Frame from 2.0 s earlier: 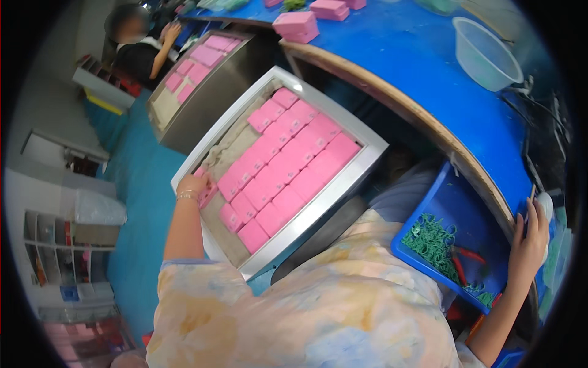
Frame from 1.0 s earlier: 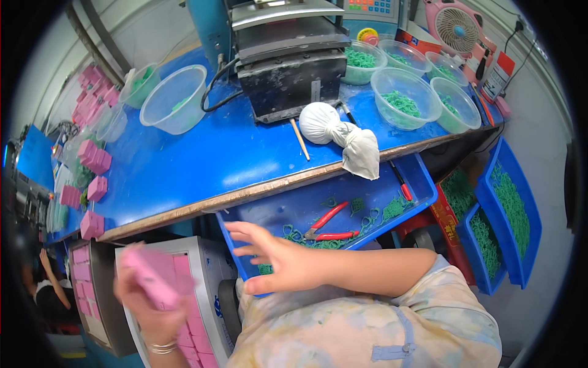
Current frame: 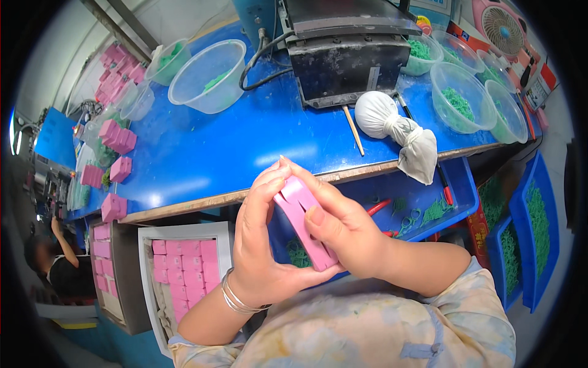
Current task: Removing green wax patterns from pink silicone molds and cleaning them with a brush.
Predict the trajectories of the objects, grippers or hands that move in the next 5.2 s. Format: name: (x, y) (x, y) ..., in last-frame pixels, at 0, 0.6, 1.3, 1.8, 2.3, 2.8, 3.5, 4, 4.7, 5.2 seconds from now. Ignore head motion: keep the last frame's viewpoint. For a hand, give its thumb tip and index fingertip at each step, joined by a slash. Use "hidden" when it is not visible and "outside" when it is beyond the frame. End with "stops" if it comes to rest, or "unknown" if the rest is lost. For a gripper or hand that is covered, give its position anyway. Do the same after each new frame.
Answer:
pink silicone mold: (306, 221) (306, 193) (293, 159) (282, 157) (293, 157) (285, 150) stops
green wax pattern: hidden hidden (307, 157) (304, 162) (235, 177) (263, 225) (331, 240) (423, 180) (325, 236) (338, 216)
small yellow and pink mold insert: hidden hidden hidden hidden hidden hidden (302, 250) (200, 195) (211, 160) (211, 160)
left hand: (334, 258)/(282, 171) (340, 244)/(280, 140) (243, 175)/(240, 132) (296, 188)/(296, 149) (204, 184)/(237, 169) (230, 228)/(253, 198) (296, 261)/(301, 274) (206, 201)/(210, 210) (309, 233)/(314, 242) (311, 254)/(304, 256)
right hand: (303, 218)/(288, 164) (315, 206)/(292, 140) (352, 122)/(314, 122) (348, 130)/(315, 135) (342, 140)/(326, 109) (291, 194)/(282, 175) (313, 228)/(328, 241) (443, 143)/(418, 167) (330, 220)/(328, 234) (350, 185)/(337, 216)

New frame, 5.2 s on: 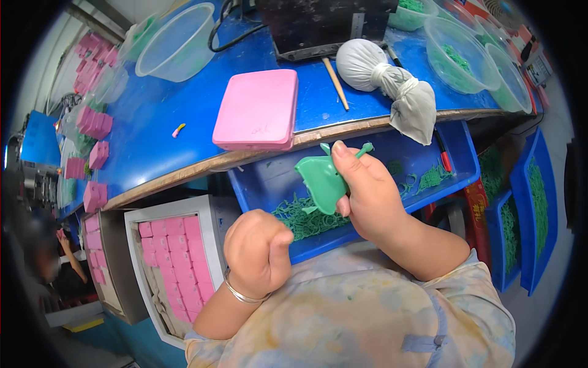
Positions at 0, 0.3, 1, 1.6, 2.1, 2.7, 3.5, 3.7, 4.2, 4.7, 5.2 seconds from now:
green wax pattern: (322, 181) (312, 193) (307, 190) (309, 193) (309, 198) (311, 210) (315, 212) (314, 209) (313, 207) (297, 235) (324, 232)
left hand: (290, 228)/(284, 230) (304, 217)/(302, 226) (307, 213)/(295, 189) (295, 213)/(289, 188) (289, 217)/(292, 193) (307, 248)/(278, 176) (317, 250)/(288, 210) (320, 248)/(288, 210) (312, 242)/(278, 219) (315, 240)/(308, 213) (304, 233)/(304, 201)
right hand: (334, 145)/(320, 182) (328, 156)/(314, 196) (318, 173)/(312, 198) (321, 181)/(320, 204) (323, 182)/(323, 208) (329, 209)/(322, 231) (330, 220)/(323, 234) (330, 218)/(323, 232) (328, 216)/(323, 232) (311, 260)/(333, 250) (340, 224)/(335, 244)

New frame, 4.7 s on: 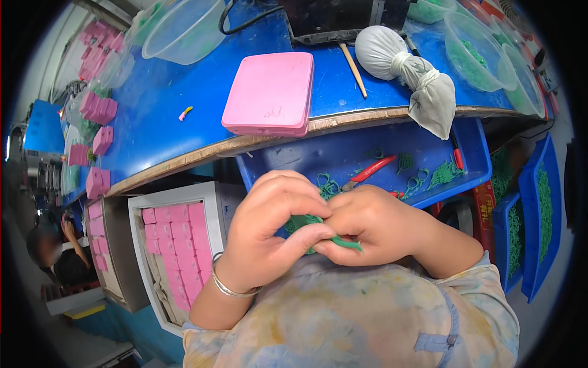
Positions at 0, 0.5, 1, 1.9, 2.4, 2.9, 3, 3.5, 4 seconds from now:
green wax pattern: (308, 226) (337, 224) (338, 225) (340, 228) (337, 229) (331, 227) (331, 227) (336, 230) (335, 232)
left hand: (326, 232)/(320, 204) (316, 225)/(317, 192) (316, 230)/(326, 209) (321, 233)/(322, 213) (318, 244)/(319, 209) (322, 249)/(327, 199) (321, 249)/(328, 199) (318, 245)/(329, 195) (312, 238)/(333, 202)
right hand: (321, 253)/(343, 244) (354, 217)/(347, 237) (353, 200)/(338, 225) (341, 191)/(329, 219) (344, 195)/(335, 222) (336, 217)/(341, 228) (337, 217)/(345, 229) (333, 213)/(347, 229) (331, 213)/(343, 230)

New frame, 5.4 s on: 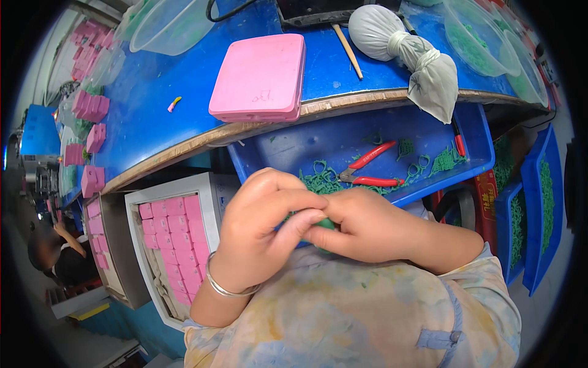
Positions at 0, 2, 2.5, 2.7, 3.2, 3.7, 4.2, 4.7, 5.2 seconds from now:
green wax pattern: (322, 224) (325, 222) (311, 227) (320, 216) (314, 219) (307, 197) (310, 201) (312, 200) (313, 197)
left hand: (315, 215)/(320, 203) (311, 211)/(317, 195) (298, 214)/(309, 219) (304, 216)/(321, 213) (308, 218)/(315, 209) (289, 213)/(293, 192) unknown
right hand: (309, 238)/(310, 225) (329, 178)/(299, 188) (314, 223)/(333, 221) (323, 196)/(336, 210) (325, 210)/(321, 206) (329, 208)/(320, 192) (328, 218)/(316, 208) (333, 208)/(320, 207) (326, 213)/(316, 200)

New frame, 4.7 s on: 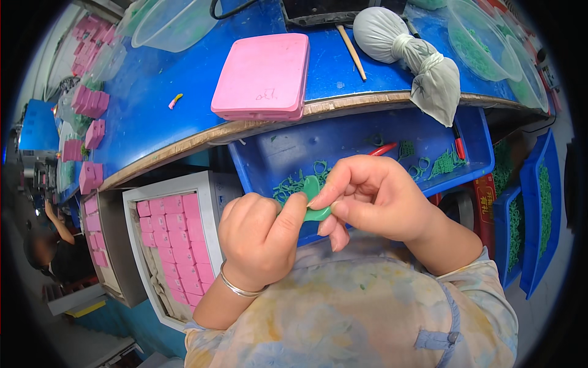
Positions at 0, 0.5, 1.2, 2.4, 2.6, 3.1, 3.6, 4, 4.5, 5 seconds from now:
pink silicone mold: (261, 76) (261, 76) (261, 76) (261, 76) (261, 76) (261, 76) (261, 76) (261, 76) (248, 105) (264, 119)
green wax pattern: (313, 201) (314, 197) (325, 240) (325, 220) (316, 220) (115, 55) hidden hidden hidden hidden
small yellow and pink mold insert: (175, 100) (175, 100) (175, 100) (175, 100) (175, 100) (175, 100) (175, 100) (195, 95) (185, 162) (215, 225)
left hand: (294, 220)/(300, 196) (300, 215)/(301, 193) (312, 218)/(335, 214) (254, 218)/(270, 219) (309, 220)/(309, 218) (102, 58)/(108, 63) (107, 56)/(117, 61) (196, 106)/(191, 101) (188, 164)/(192, 155) (227, 223)/(227, 207)
right hand: (335, 209)/(322, 208) (327, 214)/(317, 200) (341, 214)/(326, 211) (330, 185)/(319, 179) (320, 196)/(316, 187) (305, 198)/(309, 199) (310, 175)/(315, 199) (308, 194)/(301, 176) (273, 148)/(257, 83) (303, 80)/(293, 88)

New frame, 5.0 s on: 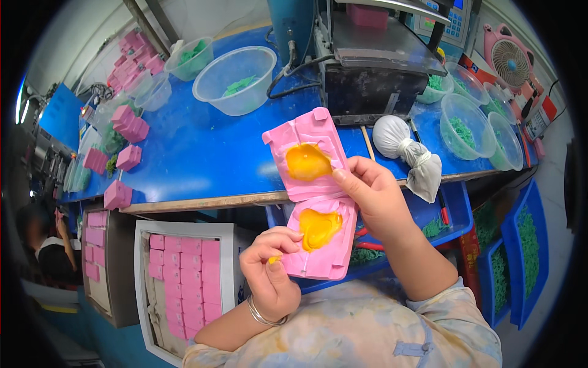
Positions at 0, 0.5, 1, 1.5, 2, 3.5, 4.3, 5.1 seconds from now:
pink silicone mold: (314, 195) (326, 211) (344, 274) (287, 269) (308, 271) (329, 239) (359, 242) (334, 234)
small yellow and pink mold insert: (273, 260) (308, 291) (322, 223) (262, 196) (259, 193) (312, 234) (278, 315) (314, 239)
left hand: (278, 261)/(276, 251) (321, 288)/(311, 286) (309, 226)/(312, 218) (255, 200)/(248, 198) (254, 198)/(250, 196) (300, 246)/(297, 239) (275, 346)/(274, 326) (311, 263)/(314, 247)
right hand: (338, 171)/(328, 173) (336, 189)/(327, 181) (311, 254)/(310, 243) (304, 292)/(318, 212) (316, 281)/(319, 228) (350, 210)/(332, 207) (387, 252)/(360, 230) (356, 214)/(337, 206)

